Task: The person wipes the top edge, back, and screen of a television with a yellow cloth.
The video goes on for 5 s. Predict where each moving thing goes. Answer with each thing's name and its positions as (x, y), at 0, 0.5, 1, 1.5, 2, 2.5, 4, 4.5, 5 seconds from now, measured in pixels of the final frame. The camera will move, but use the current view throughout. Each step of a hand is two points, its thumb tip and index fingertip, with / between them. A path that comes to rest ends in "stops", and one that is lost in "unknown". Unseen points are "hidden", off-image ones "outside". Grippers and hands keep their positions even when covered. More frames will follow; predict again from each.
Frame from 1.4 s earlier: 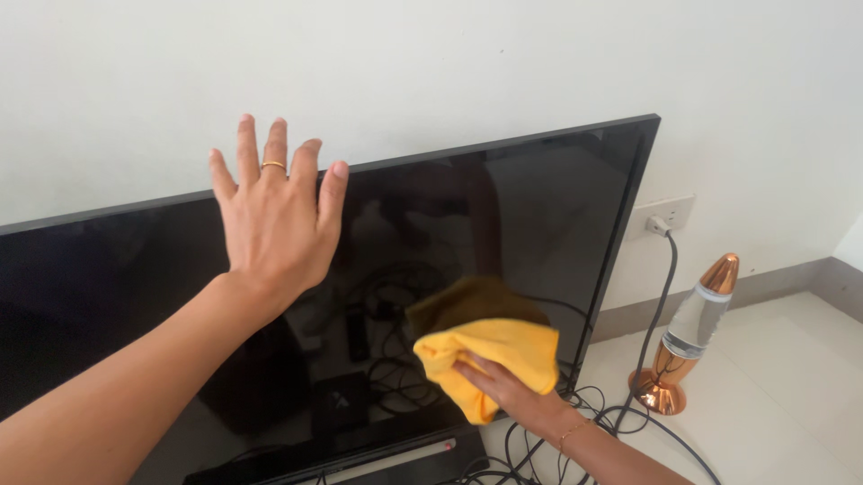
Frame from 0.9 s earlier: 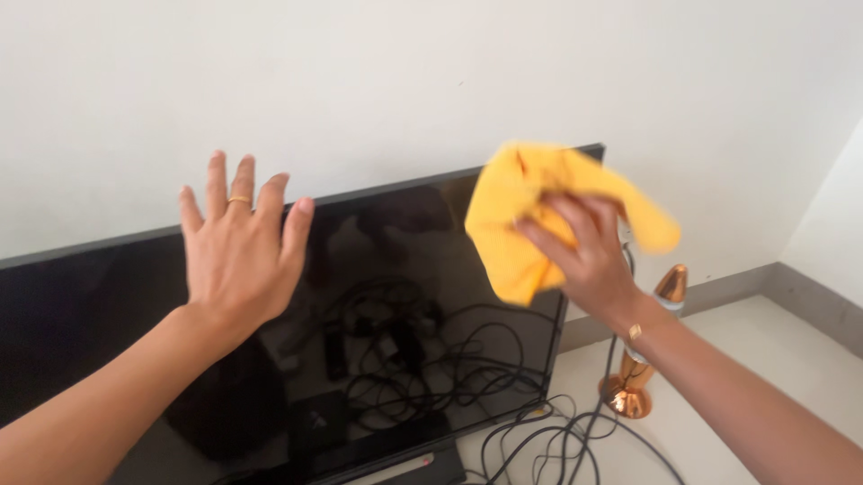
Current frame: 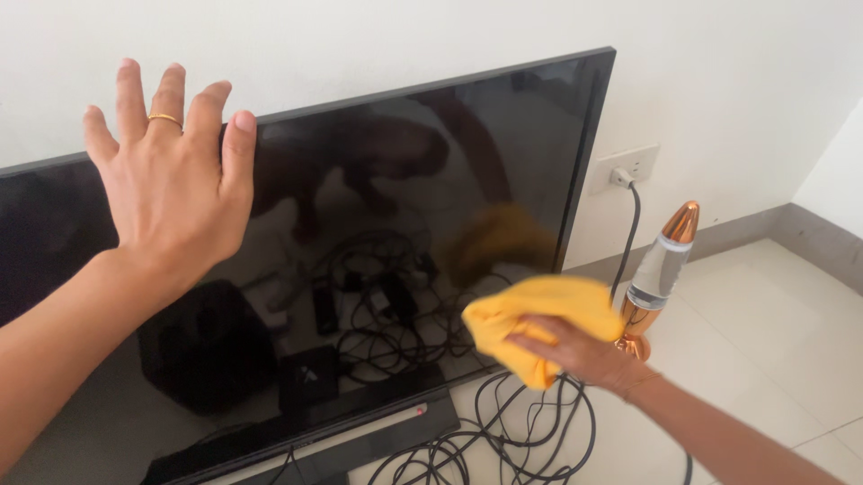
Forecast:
yellow cloth: (539, 323) (568, 207) (575, 332) (532, 366) (435, 369) (402, 362) (264, 278) (282, 228) (134, 315)
left hand: (242, 122)/(218, 91) (236, 135)/(213, 101) (228, 138)/(196, 98) (438, 383)/(339, 313) (382, 397)/(386, 373) (410, 364)/(412, 341) (353, 349)/(348, 329) (315, 363)/(304, 343) (300, 377)/(288, 357)
right hand: (540, 350)/(504, 337) (564, 245)/(525, 213) (588, 368)/(543, 328) (575, 368)/(536, 343) (471, 361)/(509, 308) (423, 348)/(417, 332) (239, 280)/(228, 255) (238, 244)/(248, 207) (73, 351)/(85, 326)

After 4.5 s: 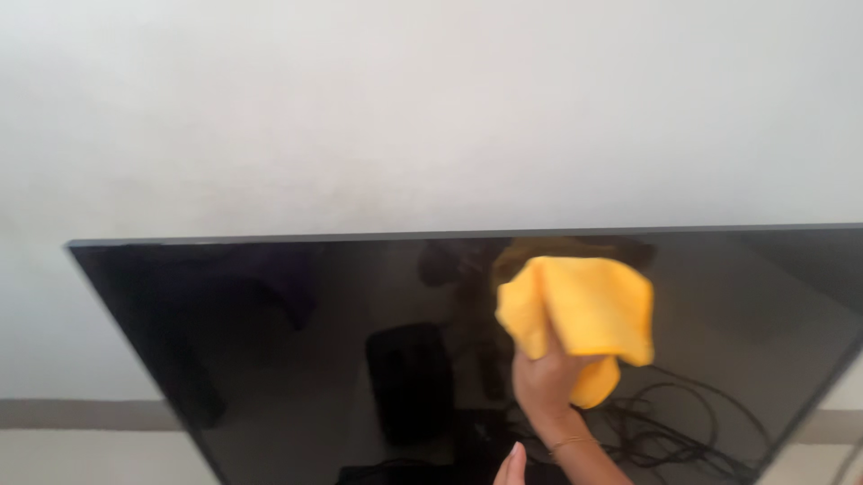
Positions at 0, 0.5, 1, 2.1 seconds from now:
yellow cloth: (577, 318) (438, 357) (434, 326) (300, 396)
left hand: (536, 458)/(524, 431) (522, 467)/(510, 440) (502, 476)/(489, 450) outside/(444, 463)
right hand: (527, 321)/(553, 293) (388, 373)/(404, 355) (369, 356)/(374, 315) (291, 433)/(266, 406)

